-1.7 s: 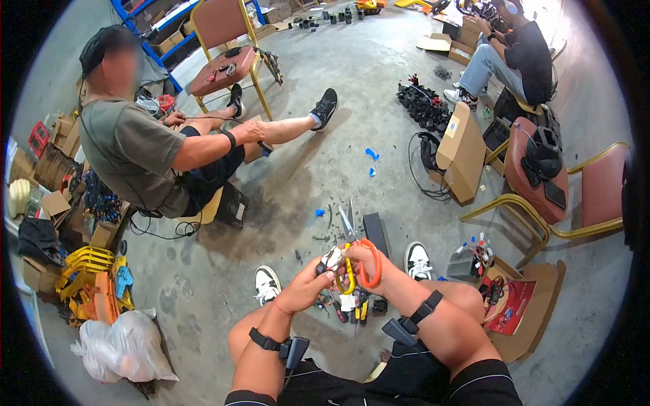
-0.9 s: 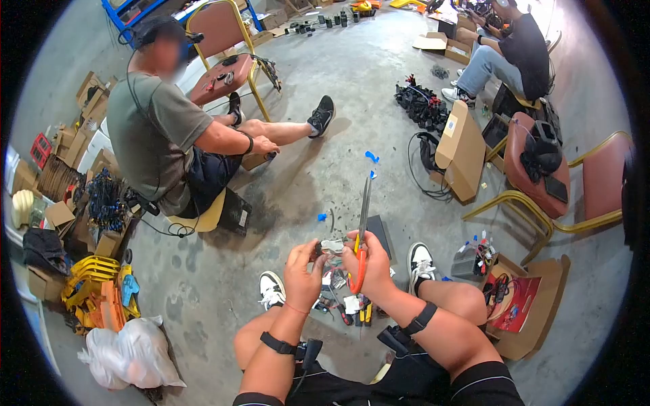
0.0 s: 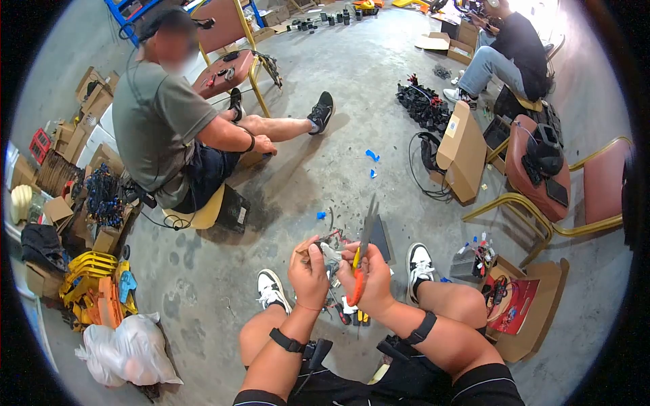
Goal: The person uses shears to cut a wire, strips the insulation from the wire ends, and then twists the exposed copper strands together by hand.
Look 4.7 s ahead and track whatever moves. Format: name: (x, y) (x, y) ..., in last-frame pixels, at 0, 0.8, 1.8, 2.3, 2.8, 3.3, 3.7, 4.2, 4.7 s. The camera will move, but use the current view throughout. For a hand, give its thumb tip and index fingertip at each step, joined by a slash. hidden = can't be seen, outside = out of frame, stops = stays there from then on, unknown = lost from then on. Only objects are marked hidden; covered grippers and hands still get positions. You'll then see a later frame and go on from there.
shears with orange and yellow handles: (362, 256) (360, 250) (338, 241) (336, 244) (337, 243) (356, 229) (355, 263) (342, 278) (341, 276)
short wire with black connector and white label: (323, 253) (320, 246) (302, 248) (298, 252) (301, 253) (318, 248) (290, 236) stops
left hand: (313, 246)/(318, 243) (316, 242)/(317, 232) (288, 241)/(304, 234) (280, 244)/(298, 238) (281, 247)/(299, 240) (324, 260)/(318, 239) (298, 246)/(288, 233) stops
right hand: (338, 266)/(349, 247) (339, 256)/(347, 241) (316, 251)/(324, 237) (314, 250)/(324, 240) (312, 247)/(326, 241) (332, 233)/(342, 224) (342, 266)/(346, 245) (334, 290)/(342, 276) (333, 288)/(338, 281)

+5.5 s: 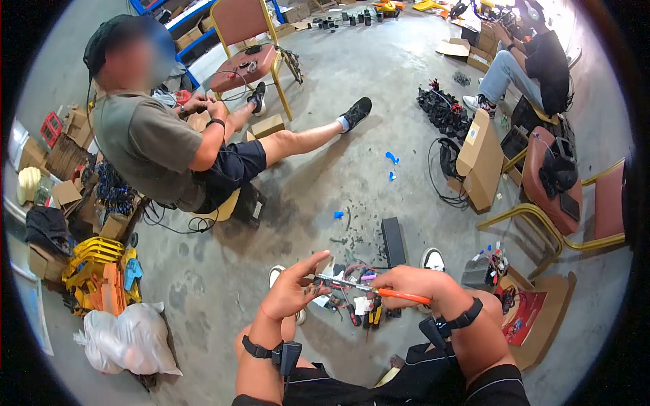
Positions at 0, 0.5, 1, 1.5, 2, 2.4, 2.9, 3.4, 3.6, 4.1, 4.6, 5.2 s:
shears with orange and yellow handles: (380, 291) (388, 289) (392, 287) (383, 279) (383, 274) (383, 277) (380, 271) (373, 268) (374, 268) (374, 267) (386, 285) (375, 257)
short wire with black connector and white label: (317, 281) (317, 273) (315, 263) (329, 264) (338, 262) (355, 261) (350, 260) (338, 257) (336, 257) (336, 255) (311, 244) (343, 253)
left hand: (327, 290)/(328, 255) (330, 286)/(316, 246) (324, 274)/(309, 236) (336, 276)/(324, 239) (355, 280)/(335, 240) (366, 279)/(347, 253) (370, 270)/(339, 252) (359, 257)/(331, 255) (356, 253)/(328, 253) (354, 255)/(325, 244) (326, 250)/(298, 227) (351, 266)/(336, 231)
right hand: (389, 302)/(376, 297) (387, 297)/(380, 284) (390, 295)/(386, 280) (384, 289)/(389, 275) (386, 283)/(392, 269) (385, 282)/(391, 271) (377, 279)/(381, 273) (369, 282)/(366, 264) (368, 282)/(366, 264) (367, 281)/(365, 267) (393, 291)/(395, 277) (354, 273)/(363, 248)

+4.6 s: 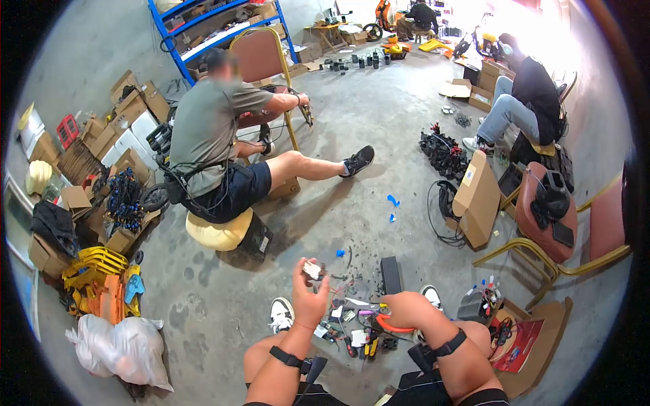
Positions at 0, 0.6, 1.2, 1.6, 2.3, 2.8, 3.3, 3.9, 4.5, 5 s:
shears with orange and yellow handles: (379, 314) (369, 287) (363, 298) (360, 300) (359, 300) (361, 304) (399, 313) (397, 323) (393, 326) (384, 334)
short wire with black connector and white label: (313, 274) (341, 283) (345, 286) (338, 290) (333, 293) (334, 295) (337, 306) (349, 320) (351, 324) (342, 327)
left hand: (326, 280)/(302, 258) (347, 294)/(335, 264) (348, 299)/(336, 266) (350, 303)/(344, 272) (346, 302)/(349, 282) (349, 305)/(347, 282) (345, 313)/(336, 284) (348, 332)/(351, 300) (350, 335)/(355, 304) (341, 339)/(348, 309)
right hand: (384, 319)/(388, 306) (349, 300)/(358, 280) (351, 301)/(358, 283) (353, 307)/(357, 288) (355, 310)/(354, 287) (357, 315)/(354, 290) (404, 328)/(393, 312) (405, 329)/(388, 320) (398, 330)/(389, 325) (390, 338)/(392, 334)

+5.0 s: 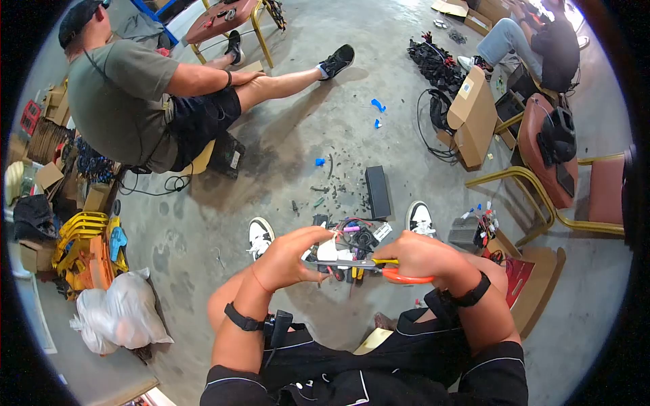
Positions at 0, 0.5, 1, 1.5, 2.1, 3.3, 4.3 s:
shears with orange and yellow handles: (378, 267) (366, 269) (363, 271) (360, 269) (359, 271) (364, 243) (353, 230)
short wire with black connector and white label: (325, 259) (323, 264) (317, 261) (318, 259) (317, 258) (332, 210) (330, 201)
left hand: (324, 274)/(331, 234) (323, 278)/(329, 240) (313, 276)/(325, 238) (320, 277)/(325, 237) (314, 272)/(326, 236) (331, 219)/(334, 211) (323, 206)/(328, 198)
right hand: (386, 273)/(388, 267) (375, 277)/(369, 269) (369, 278)/(370, 270) (365, 279)/(367, 270) (364, 279)/(366, 272) (359, 253)/(365, 249) (350, 237)/(355, 235)

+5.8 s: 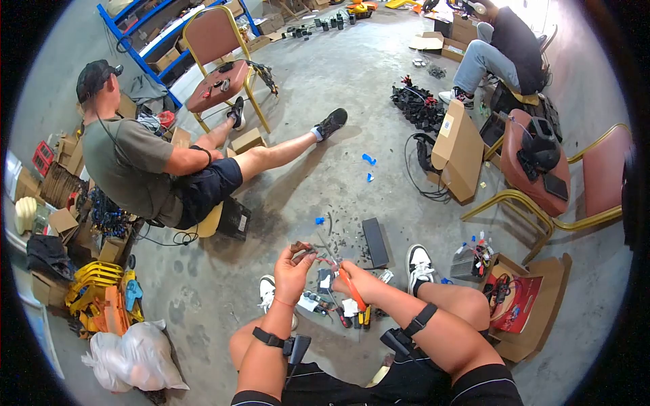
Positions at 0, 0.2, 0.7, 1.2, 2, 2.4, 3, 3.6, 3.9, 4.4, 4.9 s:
shears with orange and yellow handles: (343, 276) (341, 278) (338, 271) (344, 274) (342, 275) (333, 276) (334, 272) (349, 257) (347, 269) (357, 248) (363, 244)
short wire with black connector and white label: (303, 254) (304, 249) (297, 250) (301, 256) (302, 254) (307, 254) (320, 262) (301, 252) (303, 253) (333, 257) (332, 262)
left hand: (313, 255)/(307, 244) (307, 252)/(301, 242) (297, 252)/(300, 247) (302, 255)/(301, 248) (305, 258)/(302, 247) (314, 260)/(307, 246) (327, 265)/(319, 256) (306, 256)/(301, 245) (306, 258)/(304, 247) (330, 265)/(331, 252) (327, 268)/(331, 256)
right hand: (332, 285)/(338, 276) (331, 286)/(338, 271) (338, 283)/(339, 263) (340, 282)/(342, 267) (334, 289)/(330, 282) (325, 285)/(324, 283) (324, 278)/(336, 277) (347, 268)/(352, 254) (345, 282)/(347, 265) (338, 252)/(345, 244) (346, 249)/(351, 237)

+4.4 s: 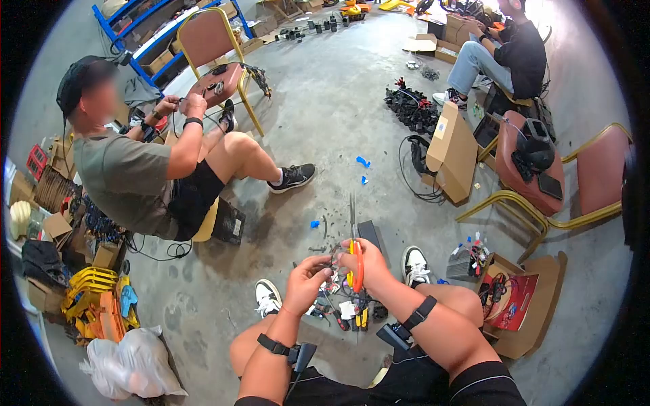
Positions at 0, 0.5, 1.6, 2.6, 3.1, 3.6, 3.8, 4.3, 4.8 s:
shears with orange and yellow handles: (355, 252) (361, 248) (359, 246) (363, 242) (366, 241) (341, 262) (340, 262) (340, 266) (340, 269)
short wire with black connector and white label: (331, 262) (330, 266) (332, 277) (325, 268) (319, 260) (313, 267) (313, 268) (311, 272) (308, 272)
left hand: (328, 270)/(329, 257) (326, 273)/(329, 260) (330, 284)/(337, 281) (323, 275)/(327, 270) (317, 266)/(321, 263) (307, 262)/(317, 261) (306, 262)/(316, 263) (309, 271)/(318, 269) (307, 272)/(315, 274)
right hand: (337, 257)/(342, 248) (344, 254)/(349, 241) (343, 263)/(343, 246) (342, 254)/(349, 234) (346, 243)/(353, 235) (344, 274)/(340, 248) (344, 273)/(339, 246) (344, 276)/(338, 248) (344, 279)/(340, 255)

